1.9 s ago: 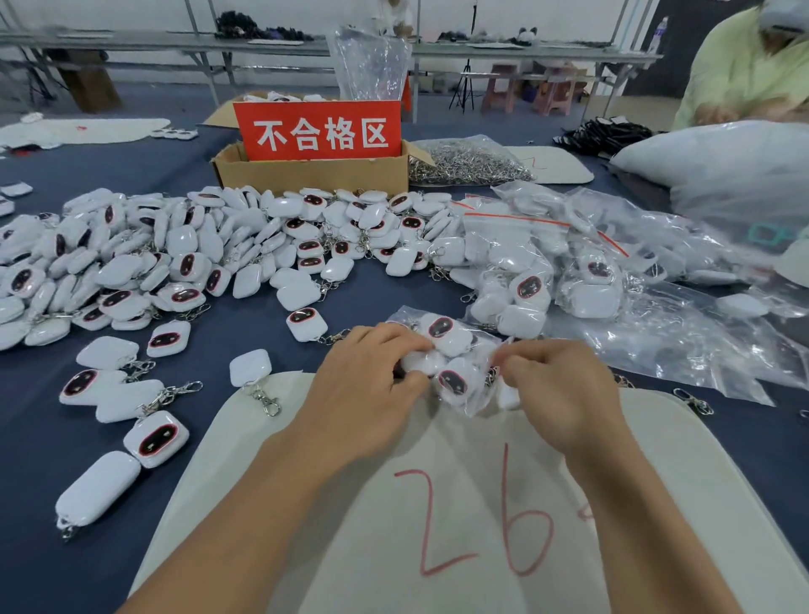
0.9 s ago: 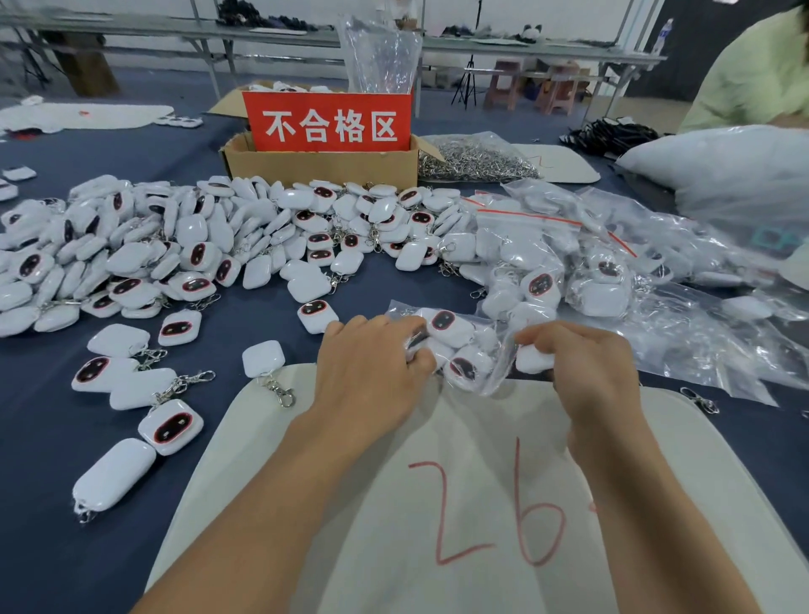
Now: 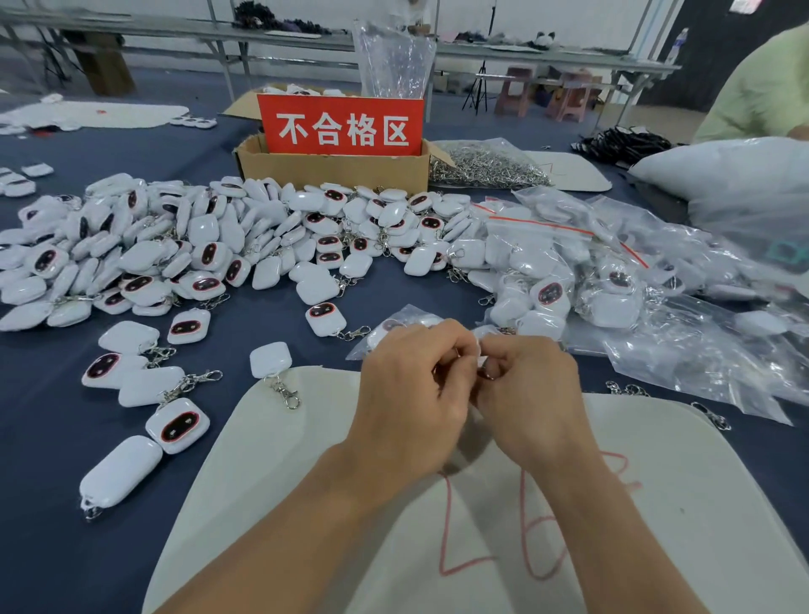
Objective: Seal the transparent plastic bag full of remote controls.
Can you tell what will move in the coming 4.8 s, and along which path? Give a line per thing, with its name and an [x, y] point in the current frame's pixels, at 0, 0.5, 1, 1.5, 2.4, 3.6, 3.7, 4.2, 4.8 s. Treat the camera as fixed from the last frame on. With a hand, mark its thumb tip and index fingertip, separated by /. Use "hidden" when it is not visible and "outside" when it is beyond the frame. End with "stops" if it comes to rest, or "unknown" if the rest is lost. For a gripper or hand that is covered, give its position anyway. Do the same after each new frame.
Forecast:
clear zip bag filled with remotes: [423, 337] [458, 346] [427, 346] [424, 343] [439, 376] stops
white keychain remote: [325, 319] [325, 319] [328, 320] [331, 320] [445, 329] [444, 333] [445, 328] [453, 335] [454, 323]
left hand: [462, 359]/[467, 366] [440, 340]/[453, 332] [320, 315]/[332, 303] [332, 327]/[324, 289] [445, 350]/[446, 311] [436, 342]/[444, 314] [441, 337]/[442, 311] [445, 343]/[461, 318] [439, 310]/[450, 306]
right hand: [479, 383]/[469, 385] [482, 360]/[486, 379] [446, 373]/[417, 344] [447, 372]/[428, 356] [449, 328]/[426, 315] [437, 350]/[427, 314] [437, 347]/[436, 308] [468, 342]/[456, 318] [444, 332]/[432, 350]

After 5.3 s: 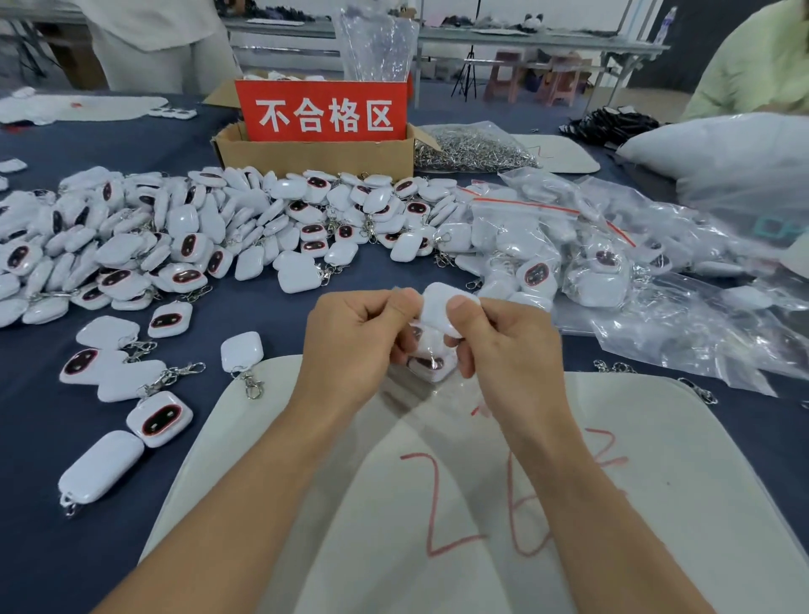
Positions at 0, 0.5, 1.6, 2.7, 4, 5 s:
clear zip bag filled with remotes: [430, 357] [434, 333] [417, 328] [431, 369] stops
white keychain remote: [447, 309] [532, 349] hidden hidden hidden hidden
white keychain remote: [241, 351] [241, 351] [241, 351] [404, 320] [442, 318] [435, 318]
left hand: [419, 287]/[422, 329] [490, 386]/[467, 389] [455, 321]/[462, 347] [423, 319]/[437, 290] [426, 318]/[451, 298] [424, 322]/[449, 305]
right hand: [454, 299]/[466, 351] [535, 331]/[529, 357] [484, 348]/[483, 367] [433, 336]/[427, 305] [451, 316]/[425, 309] [422, 341]/[415, 315]

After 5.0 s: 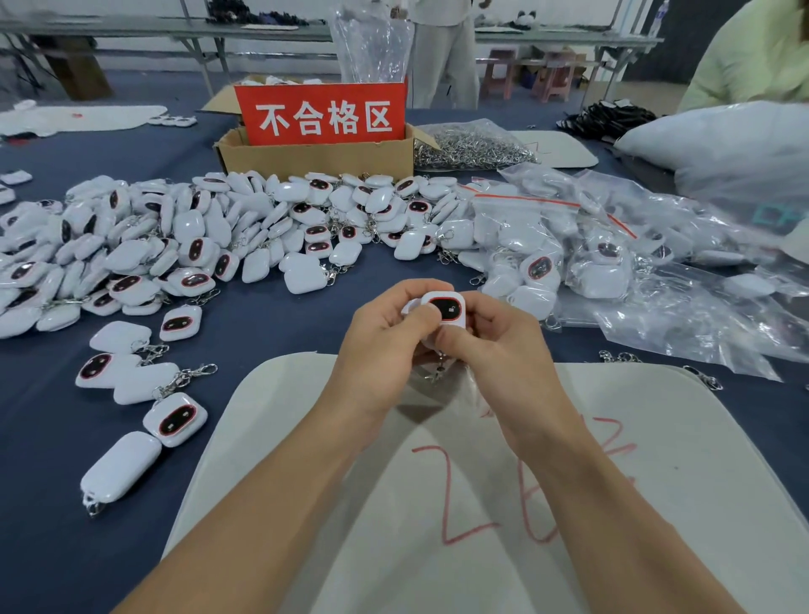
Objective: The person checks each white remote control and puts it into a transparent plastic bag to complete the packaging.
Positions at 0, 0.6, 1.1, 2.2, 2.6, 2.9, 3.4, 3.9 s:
clear zip bag filled with remotes: [436, 365] [436, 365] [436, 365] [429, 316] [424, 312] [429, 336] [407, 336] [429, 359]
white keychain remote: [442, 311] [429, 305] [497, 281] hidden hidden hidden hidden hidden
white keychain remote: [306, 279] [306, 279] [306, 279] [306, 279] [306, 279] [306, 279] [311, 270] [411, 306]
left hand: [431, 316]/[455, 299] [424, 304]/[439, 287] [420, 307]/[431, 301] [441, 318]/[444, 333] [447, 329]/[445, 346] [344, 295]/[355, 295] [314, 285]/[303, 251] [426, 331]/[431, 307]
right hand: [430, 335]/[422, 310] [430, 321]/[432, 285] [502, 293]/[479, 291] [455, 343]/[438, 339] [464, 350]/[467, 365] [548, 301]/[543, 337] [440, 355]/[421, 340] [470, 294]/[452, 293]

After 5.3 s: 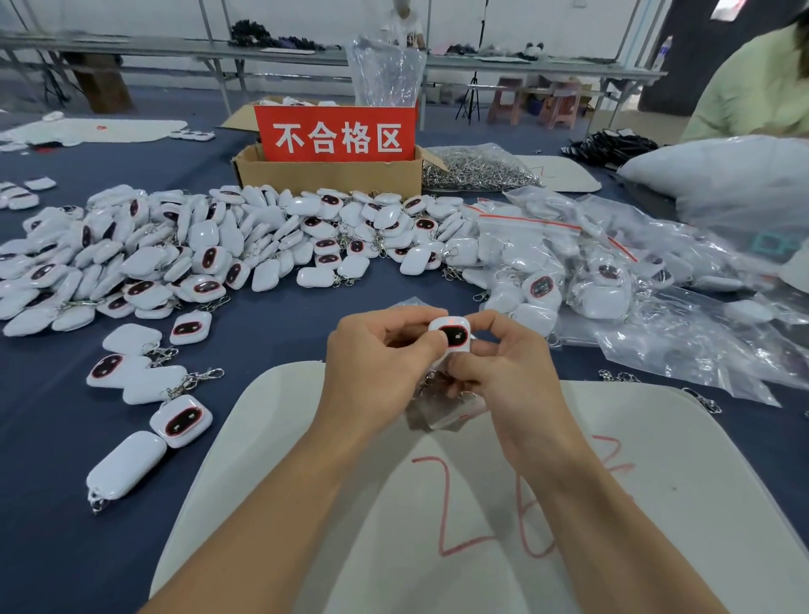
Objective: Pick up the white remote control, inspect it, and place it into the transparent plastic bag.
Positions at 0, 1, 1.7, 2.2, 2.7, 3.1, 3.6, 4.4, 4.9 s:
clear zip bag filled with remotes: [432, 380] [436, 338] [416, 328] [449, 343] [447, 338] [453, 323] [439, 296] [444, 322] [452, 332]
white keychain remote: [450, 335] [512, 331] [457, 340] hidden hidden hidden hidden hidden hidden
left hand: [444, 333]/[452, 311] [467, 375]/[468, 376] [441, 333]/[446, 343] [421, 316]/[428, 323] [463, 365]/[454, 318] [419, 321]/[420, 289] [389, 242]/[384, 230] [406, 271]/[406, 280] [411, 284]/[402, 289]
right hand: [448, 370]/[443, 340] [525, 305]/[510, 330] [456, 345]/[432, 353] [523, 346]/[506, 304] [474, 337]/[477, 321] [491, 339]/[484, 310] [525, 233]/[531, 209] [489, 273]/[484, 294] [494, 292]/[494, 305]

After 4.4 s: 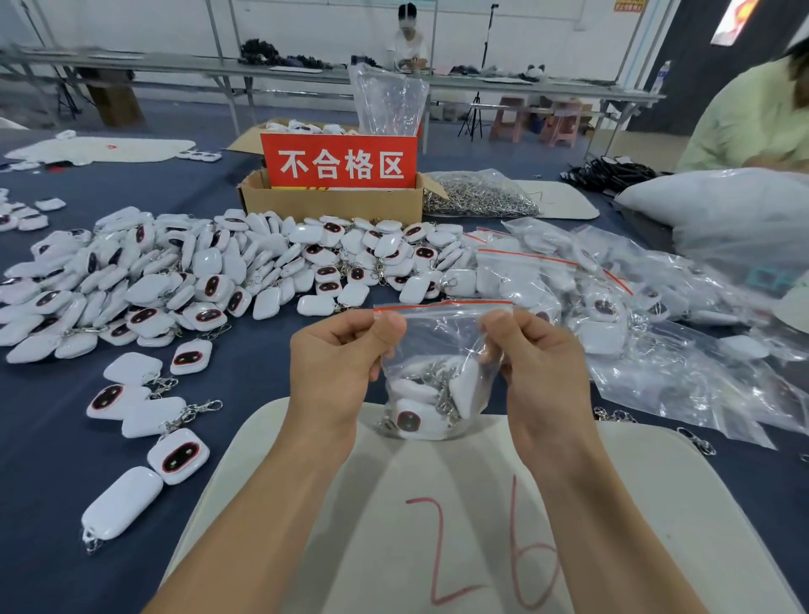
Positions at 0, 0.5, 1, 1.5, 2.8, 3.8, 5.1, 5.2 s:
clear zip bag filled with remotes: [436, 373] [440, 382] [441, 383] [435, 399] [433, 386] [432, 382] [596, 242] [600, 227]
left hand: [402, 312]/[402, 320] [407, 323]/[399, 329] [414, 333]/[414, 336] [436, 353]/[435, 329] [421, 338]/[403, 304] [391, 321]/[404, 301] [577, 240]/[580, 250] [595, 235]/[588, 224]
right hand: [484, 312]/[479, 333] [489, 330]/[488, 345] [484, 338]/[495, 357] [445, 344]/[444, 351] [483, 323]/[460, 339] [459, 330]/[455, 349] [601, 239]/[633, 212] [610, 223]/[634, 210]

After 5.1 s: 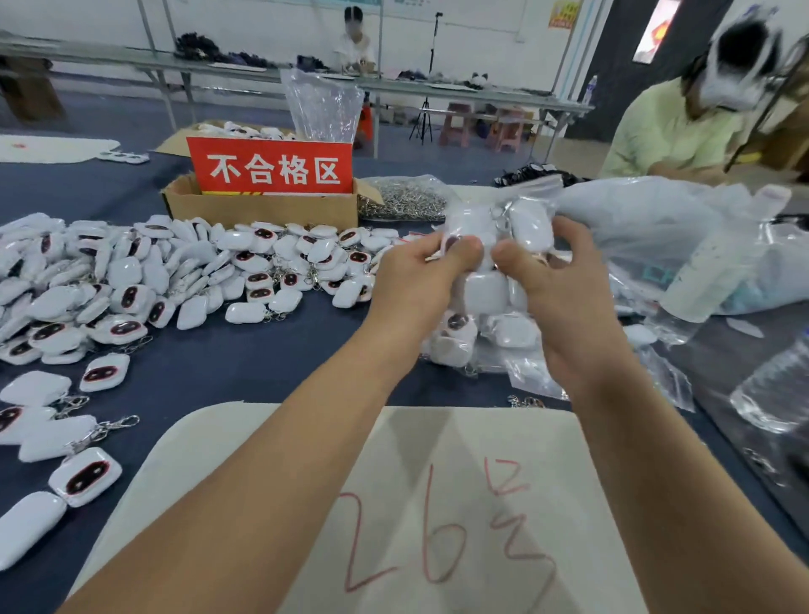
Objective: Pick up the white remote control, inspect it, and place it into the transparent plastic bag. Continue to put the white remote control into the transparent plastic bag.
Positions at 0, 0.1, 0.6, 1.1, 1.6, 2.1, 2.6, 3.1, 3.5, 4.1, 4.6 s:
clear zip bag filled with remotes: [496, 247] [504, 232] [502, 278] stops
empty clear zip bag: hidden hidden [542, 358] [545, 338] [426, 356] [339, 344] [337, 378] [336, 363] [361, 356] [336, 354] [331, 352]
left hand: [477, 246]/[481, 254] [495, 240]/[493, 230] [497, 357]/[530, 310] [492, 360]/[506, 303] [396, 359]/[406, 363] [305, 346]/[309, 355] [341, 365]/[335, 376] [343, 373]/[337, 365] [310, 381]/[330, 353] [339, 372]/[348, 371] [310, 364]/[324, 356]
right hand: [494, 244]/[525, 219] [509, 229]/[534, 217] [532, 375]/[537, 341] [576, 328]/[561, 326] [472, 324]/[473, 315] [429, 332]/[447, 298] [343, 375]/[320, 390] [341, 383]/[337, 374] [406, 348]/[398, 364] [350, 365]/[339, 375] [345, 353]/[371, 320]

